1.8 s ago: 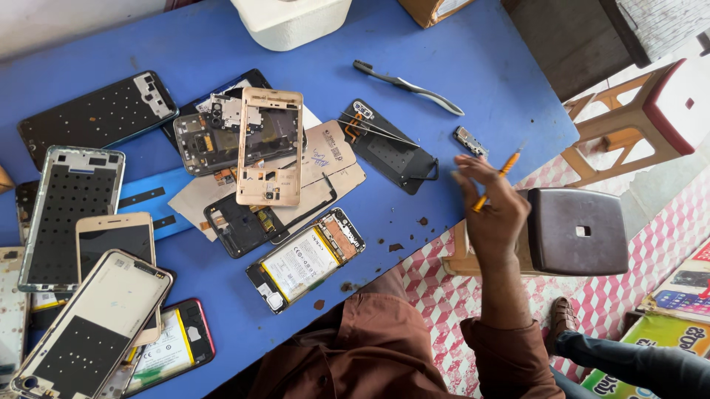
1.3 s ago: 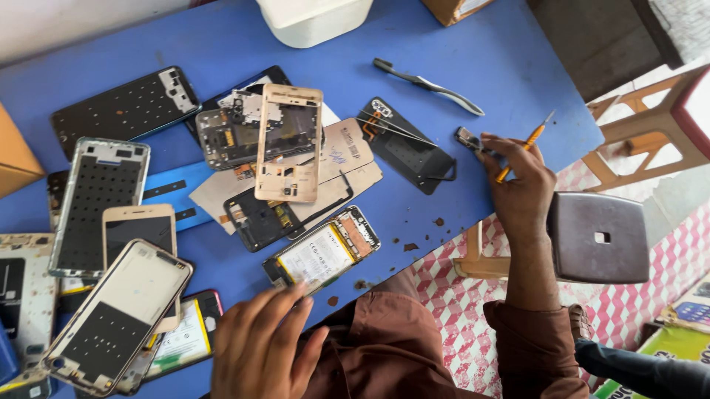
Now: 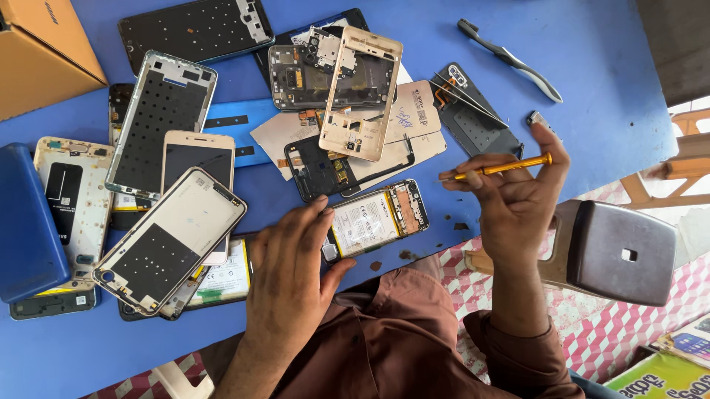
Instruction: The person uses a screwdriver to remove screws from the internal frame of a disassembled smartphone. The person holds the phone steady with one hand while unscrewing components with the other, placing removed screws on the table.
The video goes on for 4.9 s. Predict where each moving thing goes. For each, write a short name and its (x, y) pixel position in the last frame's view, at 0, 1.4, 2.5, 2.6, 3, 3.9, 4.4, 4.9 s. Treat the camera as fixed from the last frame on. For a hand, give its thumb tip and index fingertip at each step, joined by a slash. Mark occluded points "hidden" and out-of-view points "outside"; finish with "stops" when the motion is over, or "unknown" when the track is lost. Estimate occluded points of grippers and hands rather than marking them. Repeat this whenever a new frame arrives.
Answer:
orange precision screwdriver: (499, 168) (475, 164) (464, 169) (463, 169) (461, 173) (456, 173) stops
left hand: (354, 265)/(326, 213) (353, 265)/(337, 222) (353, 267)/(337, 226) (354, 267)/(337, 225) (353, 266)/(337, 225) (352, 264)/(333, 220) stops
right hand: (477, 171)/(528, 135) (462, 168)/(507, 129) (452, 172)/(492, 137) (452, 173)/(489, 139) (448, 175)/(480, 145) (435, 171)/(477, 143) (443, 171)/(472, 144) (432, 174)/(469, 142)

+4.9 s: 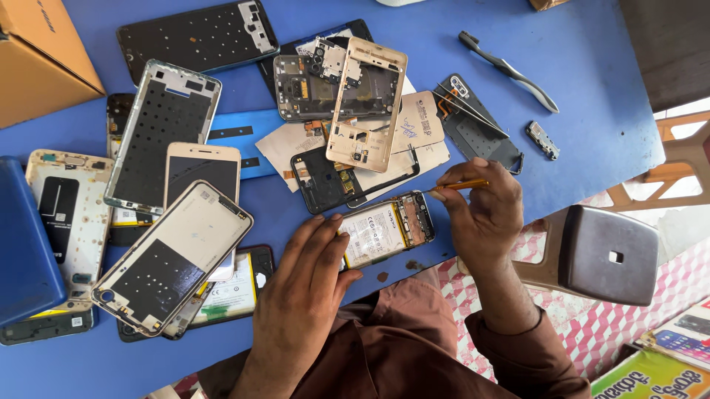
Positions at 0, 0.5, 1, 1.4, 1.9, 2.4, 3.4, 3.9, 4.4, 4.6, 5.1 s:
orange precision screwdriver: (460, 185) (455, 183) (463, 173) (472, 171) (470, 170) (462, 174) (480, 170) (469, 174) (497, 158) (510, 156) (449, 191)
right hand: (440, 187)/(480, 157) (445, 182)/(466, 159) (453, 179)/(480, 147) (451, 182)/(494, 138) (440, 180)/(484, 134) (437, 190)/(474, 139) (451, 177)/(500, 138) (447, 186)/(490, 142) (471, 167)/(538, 125) (484, 165)/(552, 126) (451, 195)/(441, 180)

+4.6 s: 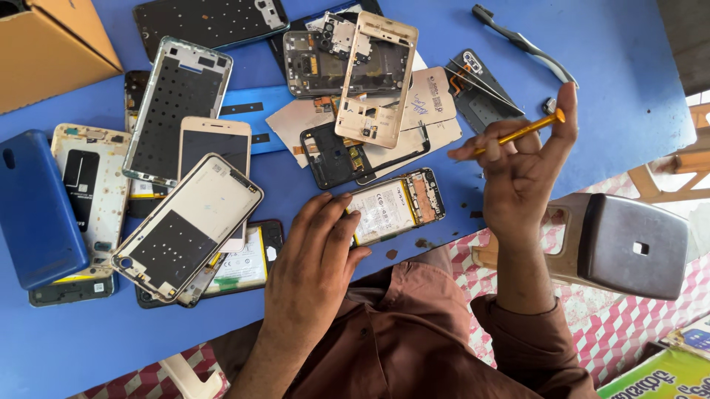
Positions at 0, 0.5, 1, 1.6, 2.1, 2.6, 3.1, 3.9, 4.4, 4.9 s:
orange precision screwdriver: (516, 134) (453, 170) (446, 176) (451, 169) (445, 173) (446, 173) (526, 141) (490, 147) stops
right hand: (488, 143)/(560, 102) (456, 175)/(445, 158) (449, 177)/(436, 165) (452, 168)/(445, 157) (449, 176)/(437, 164) (446, 175)/(441, 163) (495, 143)/(497, 138) (466, 152)/(465, 148) (461, 150)/(463, 148) (459, 150)/(461, 148)

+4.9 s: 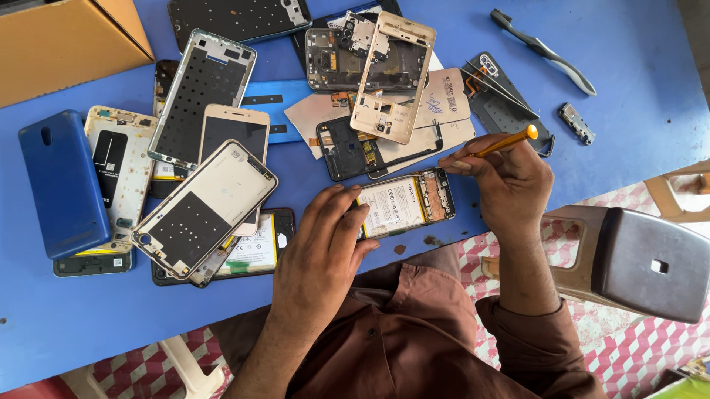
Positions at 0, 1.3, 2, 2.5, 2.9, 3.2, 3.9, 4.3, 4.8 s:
orange precision screwdriver: (496, 146) (488, 144) (490, 136) (512, 137) (561, 132) (580, 136) (571, 142) stops
right hand: (469, 151)/(472, 149) (459, 159)/(476, 125) (463, 155)/(521, 115) (484, 145)/(554, 113) (531, 135)/(624, 116) (555, 131)/(640, 113) (550, 145)/(616, 119) stops

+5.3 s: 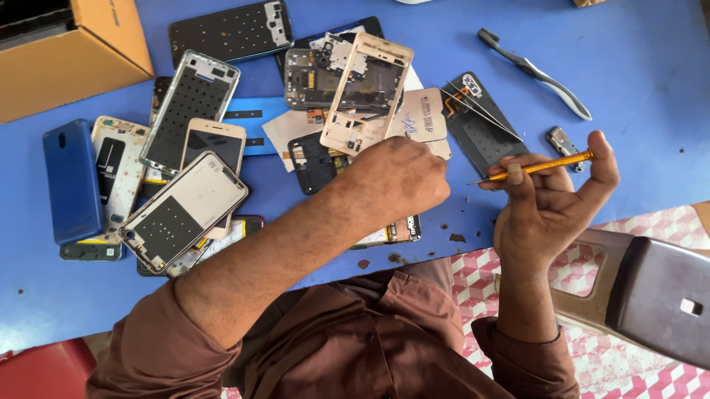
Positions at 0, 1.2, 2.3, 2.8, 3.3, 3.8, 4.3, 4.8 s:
orange precision screwdriver: (536, 167) (531, 170) (546, 168) (549, 169) (545, 171) (535, 193) (457, 223) (451, 222)
left hand: (404, 182)/(406, 182) (411, 195)/(416, 179) (438, 188)/(437, 187) (442, 199)/(441, 193) (421, 193)/(431, 182) (319, 254)/(303, 219) (324, 252)/(298, 209) (320, 248)/(297, 205)
right hand: (516, 166)/(588, 144) (512, 167)/(583, 144) (533, 165)/(600, 142) (534, 165)/(602, 143) (532, 170)/(598, 146) (512, 187)/(599, 177) (447, 224)/(498, 211) (439, 224)/(483, 212)

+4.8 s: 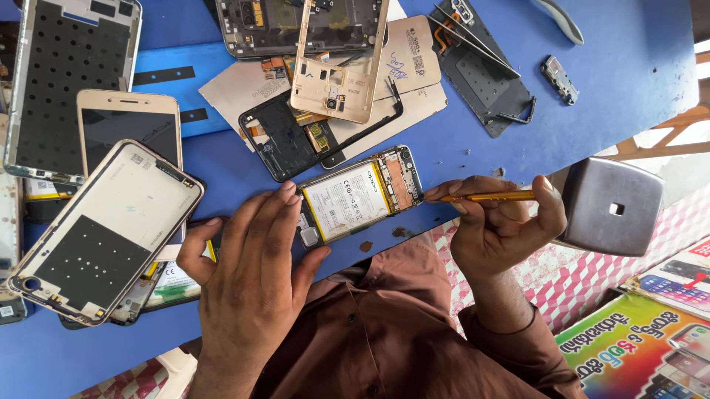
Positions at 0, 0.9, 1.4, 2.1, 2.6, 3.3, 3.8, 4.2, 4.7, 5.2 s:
orange precision screwdriver: (488, 196) (468, 200) (465, 199) (460, 202) (474, 193) (491, 190) (471, 200) (462, 200) stops
right hand: (469, 198)/(533, 184) (451, 205)/(504, 186) (452, 200)/(493, 180) (458, 203)/(488, 181) (463, 191)/(520, 176) (471, 189)/(538, 177) (457, 199)/(507, 181) (450, 200)/(489, 181) (457, 208)/(482, 186) (459, 199)/(490, 184)

